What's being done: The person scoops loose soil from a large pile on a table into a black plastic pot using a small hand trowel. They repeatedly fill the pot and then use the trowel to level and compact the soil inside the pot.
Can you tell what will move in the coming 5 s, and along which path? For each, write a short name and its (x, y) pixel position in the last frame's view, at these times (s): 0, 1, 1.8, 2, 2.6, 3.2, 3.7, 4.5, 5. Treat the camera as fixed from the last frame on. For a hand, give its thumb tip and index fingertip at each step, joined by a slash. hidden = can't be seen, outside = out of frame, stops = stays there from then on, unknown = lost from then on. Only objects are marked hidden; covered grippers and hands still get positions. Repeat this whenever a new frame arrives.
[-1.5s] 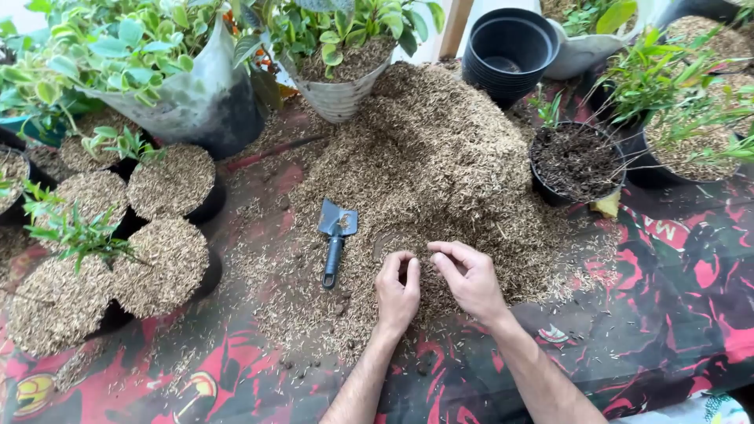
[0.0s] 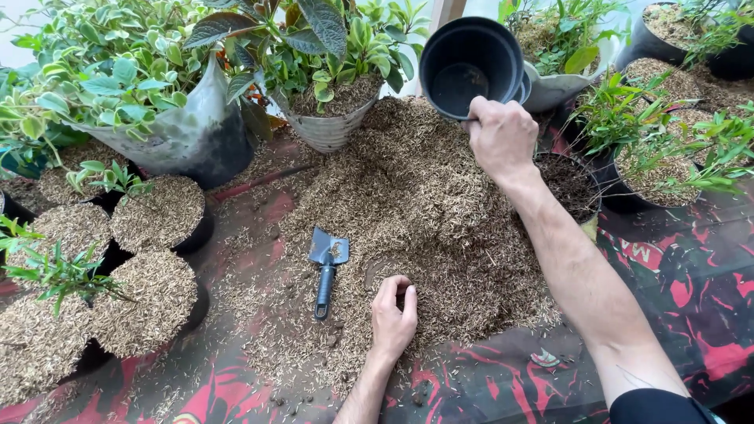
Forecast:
black plastic pot: (470, 68) (383, 202) (397, 282) (391, 287) stops
small dark hand trowel: (328, 265) (328, 265) (328, 265) (325, 265) (316, 260) (283, 273) (312, 244) (336, 262) (285, 229)
left hand: (410, 288)/(410, 286) (381, 279)/(389, 272) (327, 297)/(305, 286) (330, 287)/(316, 280) (311, 293)/(311, 275) (286, 300)/(279, 294) (322, 264)/(317, 258) (322, 305)/(320, 279) (292, 252)/(287, 248)
right hand: (469, 116)/(477, 122) (409, 244)/(415, 238) (432, 320)/(435, 315) (424, 303)/(422, 267) (427, 274)/(419, 248) (428, 278)/(417, 251) stops

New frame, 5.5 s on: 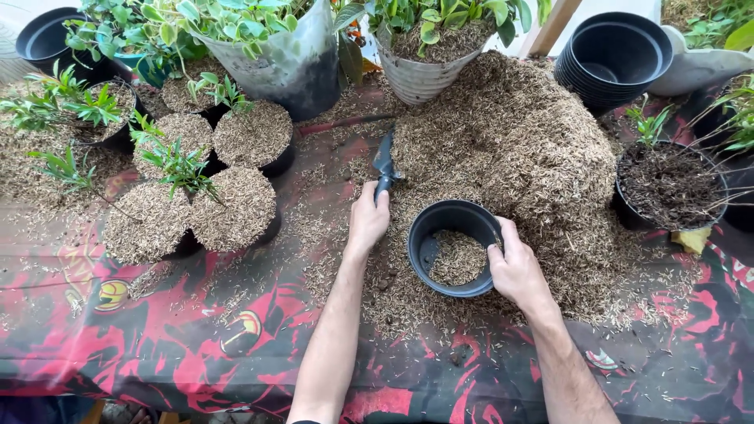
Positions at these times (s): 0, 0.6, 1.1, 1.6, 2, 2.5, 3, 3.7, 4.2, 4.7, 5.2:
small dark hand trowel: (384, 175) (422, 214) (374, 172) (393, 173) (404, 177) (360, 189) (396, 203) (414, 201) (374, 189) (401, 156) (404, 163)
left hand: (388, 196)/(388, 187) (399, 249)/(404, 223) (372, 196)/(368, 189) (394, 195)/(394, 186) (392, 215)/(397, 195) (361, 220)/(355, 210) (399, 234)/(398, 226) (391, 246)/(394, 224) (377, 221)/(372, 211) (400, 182)/(397, 174) (398, 196)/(401, 184)

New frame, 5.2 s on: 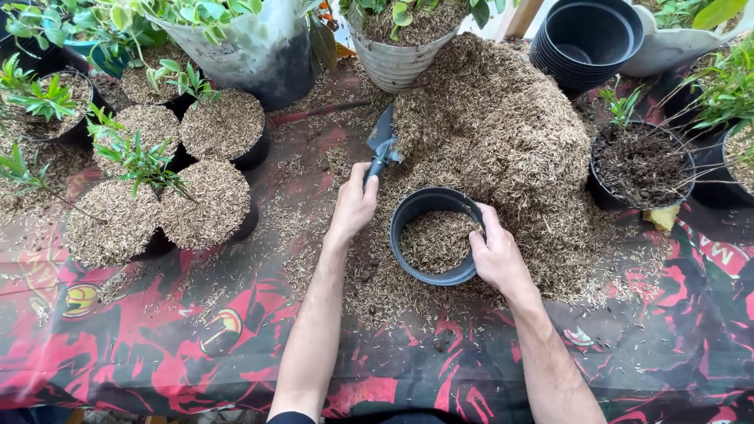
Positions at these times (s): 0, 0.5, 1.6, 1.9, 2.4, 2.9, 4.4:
small dark hand trowel: (382, 151) (381, 179) (379, 181) (400, 195) (354, 189) (385, 148) (348, 216)
left hand: (376, 184)/(379, 172) (359, 223)/(365, 202) (373, 215)/(374, 204) (374, 233)/(380, 211) (355, 217)/(351, 209) (390, 180)/(387, 178) (332, 240)/(334, 235)

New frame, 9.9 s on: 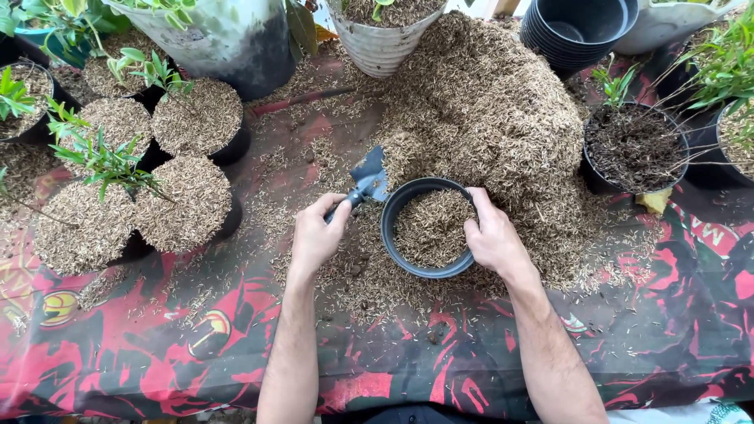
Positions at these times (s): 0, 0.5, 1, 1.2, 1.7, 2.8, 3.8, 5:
small dark hand trowel: (365, 188) (375, 200) (368, 201) (386, 192) (359, 180) (389, 181) (349, 192) (374, 183)
left hand: (347, 207)/(354, 203) (340, 226)/(343, 211) (351, 217)/(353, 216) (377, 204)/(379, 204) (341, 207)/(349, 200) (384, 195)/(384, 196) (327, 223)/(330, 216) (354, 206)/(361, 200)

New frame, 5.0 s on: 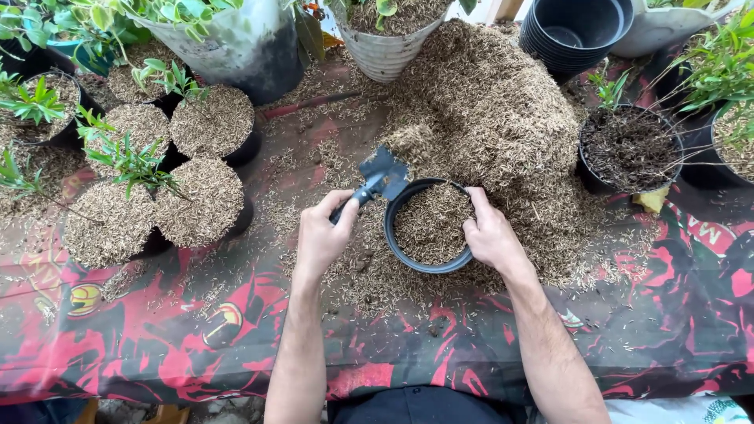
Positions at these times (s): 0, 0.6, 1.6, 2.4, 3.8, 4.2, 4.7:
small dark hand trowel: (375, 183) (354, 206) (374, 188) (383, 182) (357, 205) (395, 184) (363, 182)
left hand: (356, 205)/(363, 199) (338, 224)/(342, 224) (352, 211)/(355, 201) (375, 196)/(375, 197) (339, 222)/(342, 222) (390, 199)/(391, 202) (343, 207)/(350, 198)

